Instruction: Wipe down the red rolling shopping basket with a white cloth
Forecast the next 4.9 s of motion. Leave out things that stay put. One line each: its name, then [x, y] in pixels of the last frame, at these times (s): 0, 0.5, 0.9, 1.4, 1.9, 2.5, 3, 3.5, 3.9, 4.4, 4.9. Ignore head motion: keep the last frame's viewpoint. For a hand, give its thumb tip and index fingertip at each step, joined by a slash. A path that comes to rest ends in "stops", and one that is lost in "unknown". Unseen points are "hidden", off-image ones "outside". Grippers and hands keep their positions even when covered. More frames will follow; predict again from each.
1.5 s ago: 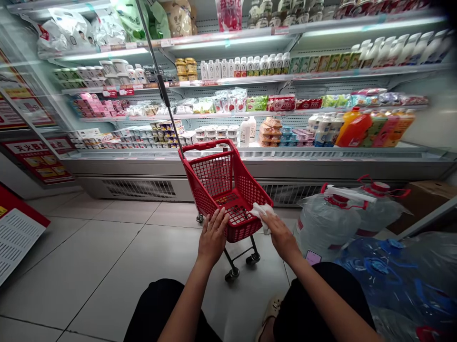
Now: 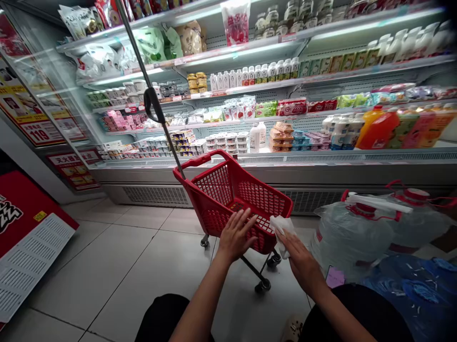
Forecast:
white cloth: [282, 229] [265, 218] [280, 216] [268, 215] [236, 216] [240, 214] [266, 212] [229, 213] [218, 214] [228, 214] [284, 211]
left hand: [254, 236]/[254, 215] [250, 229]/[249, 206] [225, 220]/[222, 205] [226, 227]/[228, 206] [228, 225]/[229, 201] [230, 225]/[233, 202] [209, 228]/[214, 207] [209, 230]/[215, 205] [214, 228]/[216, 206] [221, 230]/[222, 210] [209, 230]/[217, 207]
right hand: [296, 255]/[278, 231] [272, 235]/[259, 214] [285, 231]/[274, 210] [276, 230]/[262, 210] [245, 229]/[230, 211] [252, 229]/[238, 209] [272, 224]/[257, 207] [238, 226]/[223, 210] [227, 227]/[214, 210] [240, 228]/[227, 209] [291, 223]/[278, 205]

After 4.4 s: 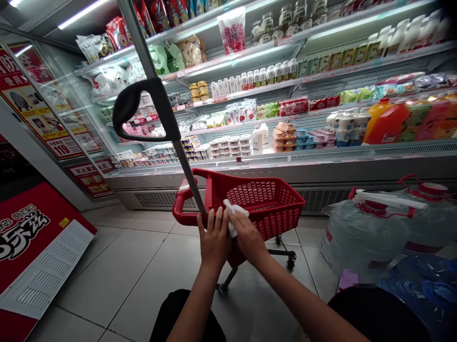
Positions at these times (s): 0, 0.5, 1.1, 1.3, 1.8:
white cloth: [234, 215] [289, 210] [276, 211] [280, 211] [265, 226]
left hand: [227, 229]/[228, 210] [216, 230]/[223, 208] [236, 232]/[242, 209] [238, 232]/[241, 210] [240, 234]/[243, 211]
right hand: [246, 228]/[233, 210] [297, 222]/[283, 204] [287, 226]/[270, 209] [289, 228]/[274, 209] [277, 241]/[259, 226]

